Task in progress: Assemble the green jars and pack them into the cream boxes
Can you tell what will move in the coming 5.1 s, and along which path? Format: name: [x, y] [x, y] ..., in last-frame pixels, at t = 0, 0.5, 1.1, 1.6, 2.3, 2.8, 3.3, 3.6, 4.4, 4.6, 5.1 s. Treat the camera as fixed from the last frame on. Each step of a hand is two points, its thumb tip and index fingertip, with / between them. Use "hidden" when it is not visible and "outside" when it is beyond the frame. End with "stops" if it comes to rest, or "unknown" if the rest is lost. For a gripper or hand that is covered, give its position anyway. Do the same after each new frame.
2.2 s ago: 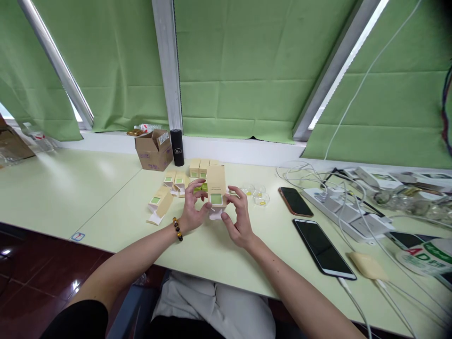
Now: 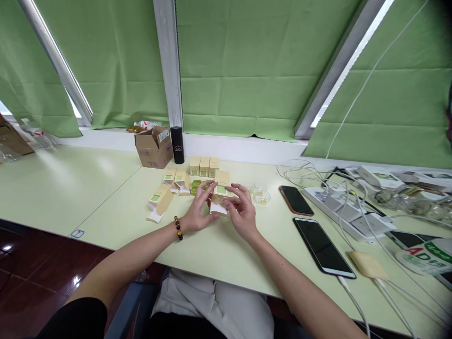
cream box with green label: [220, 189] [217, 189] [216, 189] [218, 188] [218, 187] [217, 186] [215, 175] [211, 179] [202, 183] [207, 187] [214, 199]
green jar with clear insert: hidden [214, 210] [214, 210] [214, 210] [214, 210] [214, 210] [214, 210] [214, 210] [214, 207] [223, 205] [228, 203]
left hand: [221, 218]/[217, 183] [215, 203]/[213, 187] [214, 200]/[212, 187] [216, 205]/[214, 189] [216, 202]/[214, 191] [215, 200]/[213, 190] [208, 195]/[210, 181] [205, 191]/[210, 185] [206, 191]/[197, 181] [209, 197]/[202, 184] [212, 204]/[207, 186]
right hand: [227, 200]/[226, 190] [225, 206]/[223, 191] [222, 208]/[221, 192] [223, 205]/[223, 192] [224, 203]/[222, 192] [224, 203]/[221, 191] [219, 212]/[217, 191] [216, 222]/[206, 212] [218, 213]/[215, 199] [227, 211]/[224, 197] [231, 209]/[228, 201]

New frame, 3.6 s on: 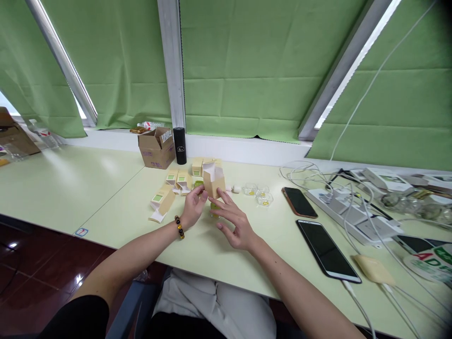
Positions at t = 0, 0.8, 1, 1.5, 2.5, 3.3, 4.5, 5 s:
cream box with green label: [214, 180] [204, 184] [209, 188] [216, 200] [215, 202] [217, 207] [219, 208] [221, 208]
green jar with clear insert: [215, 210] [216, 208] [225, 206] [230, 204] [237, 193] [224, 200] [220, 208] [220, 209]
left hand: [208, 191]/[212, 186] [208, 192]/[200, 182] [211, 197]/[204, 185] [214, 205]/[209, 187] [209, 197]/[213, 186] [208, 202]/[217, 188] [209, 204]/[220, 191] [211, 202]/[219, 191]
right hand: [218, 223]/[209, 212] [220, 214]/[217, 200] [229, 212]/[226, 198] [233, 210]/[231, 202] [236, 198]/[238, 188] [227, 207]/[225, 198] [222, 205]/[220, 206] [234, 197]/[230, 196]

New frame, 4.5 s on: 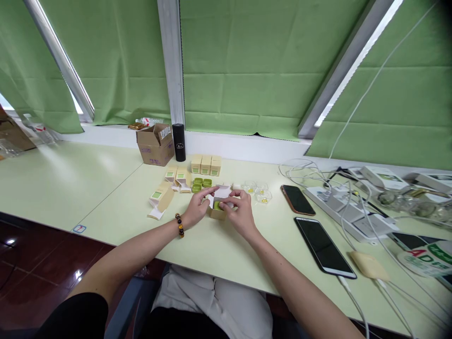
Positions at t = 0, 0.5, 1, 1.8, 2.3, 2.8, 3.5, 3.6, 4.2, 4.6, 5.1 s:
left hand: [208, 201]/[219, 188] [210, 199]/[218, 188] [214, 199]/[216, 190] [216, 202]/[217, 194] [215, 202]/[216, 200] [215, 203]/[216, 200] [214, 207]/[214, 207] [213, 207]/[214, 208] [211, 205]/[215, 206] [206, 198]/[210, 203] [213, 204]/[212, 212]
right hand: [221, 202]/[219, 203] [233, 195]/[229, 194] [229, 201]/[232, 193] [224, 201]/[227, 194] [228, 204]/[226, 203] [227, 204]/[226, 203] [226, 210]/[225, 211] [226, 211]/[225, 212] [226, 214]/[223, 212] [236, 204]/[231, 193] [230, 202]/[229, 193]

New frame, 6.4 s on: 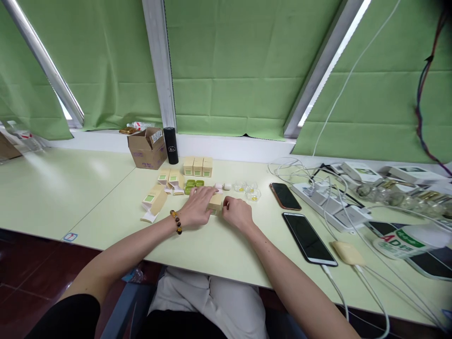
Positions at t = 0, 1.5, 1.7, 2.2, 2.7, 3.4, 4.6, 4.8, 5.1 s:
cream box with green label: [216, 203] [217, 168] stops
green jar: [189, 190] [189, 190] [189, 190] [189, 190] [189, 190] [191, 189] [215, 195] [218, 198] [215, 197]
left hand: [211, 210]/[220, 193] [230, 182]/[227, 172] [229, 180]/[226, 170] [231, 176]/[224, 164] [232, 176]/[226, 166] [188, 187]/[189, 189] [208, 203]/[210, 205] [214, 202]/[212, 203] [210, 197]/[210, 203]
right hand: [228, 208]/[226, 208] [225, 211]/[223, 204] [225, 210]/[223, 204] [225, 211]/[222, 204] [225, 211]/[222, 204] [224, 211]/[222, 205] [221, 202]/[221, 190] [220, 204]/[221, 187] [215, 204]/[218, 191]

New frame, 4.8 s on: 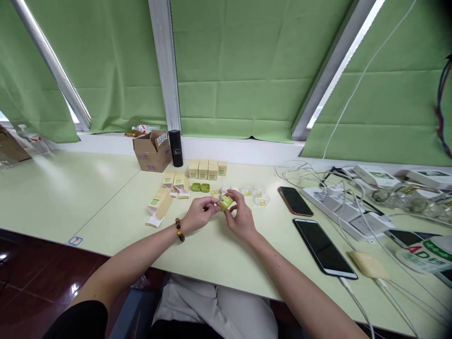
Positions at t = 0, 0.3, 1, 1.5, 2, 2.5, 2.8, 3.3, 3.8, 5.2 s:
green jar: [226, 202] [222, 202] [220, 203] [207, 188] [205, 187] [205, 188] [206, 189] [214, 197] [217, 204] [220, 205]
small yellow plastic piece: [213, 196] [213, 196] [213, 196] [213, 196] [212, 197] [215, 201] [218, 203] [224, 200] [220, 204] hidden
left hand: [221, 207]/[219, 208] [218, 202]/[217, 207] [212, 206]/[226, 197] [210, 193]/[209, 179] [203, 189]/[204, 181] [203, 190]/[205, 182] [204, 191]/[206, 182] [211, 200]/[216, 190] [216, 206]/[221, 196] [219, 208]/[223, 198]
right hand: [227, 209]/[228, 191] [223, 209]/[225, 195] [221, 208]/[220, 196] [225, 205]/[220, 202] [218, 208]/[213, 203] [221, 210]/[216, 213] [225, 208]/[217, 203] [228, 204]/[225, 200] [225, 206]/[221, 205] [225, 206]/[220, 206]

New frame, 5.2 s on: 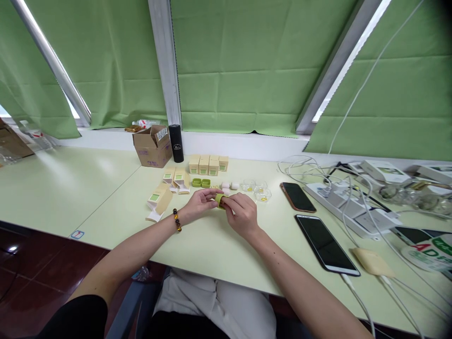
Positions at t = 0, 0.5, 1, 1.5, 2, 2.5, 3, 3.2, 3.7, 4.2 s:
green jar: [220, 201] [218, 195] [221, 197] [220, 198] [221, 196] [227, 194] [221, 197] stops
left hand: [219, 204]/[223, 193] [220, 201]/[216, 188] [215, 196]/[214, 196] [215, 196]/[214, 198] [214, 193]/[211, 196] [209, 192]/[210, 186] [219, 203]/[221, 189] stops
right hand: [225, 201]/[220, 202] [222, 203]/[225, 188] [223, 202]/[224, 191] [221, 203]/[222, 191] [223, 202]/[223, 190] [229, 199]/[229, 186] [224, 203]/[224, 190] [224, 204]/[221, 196] stops

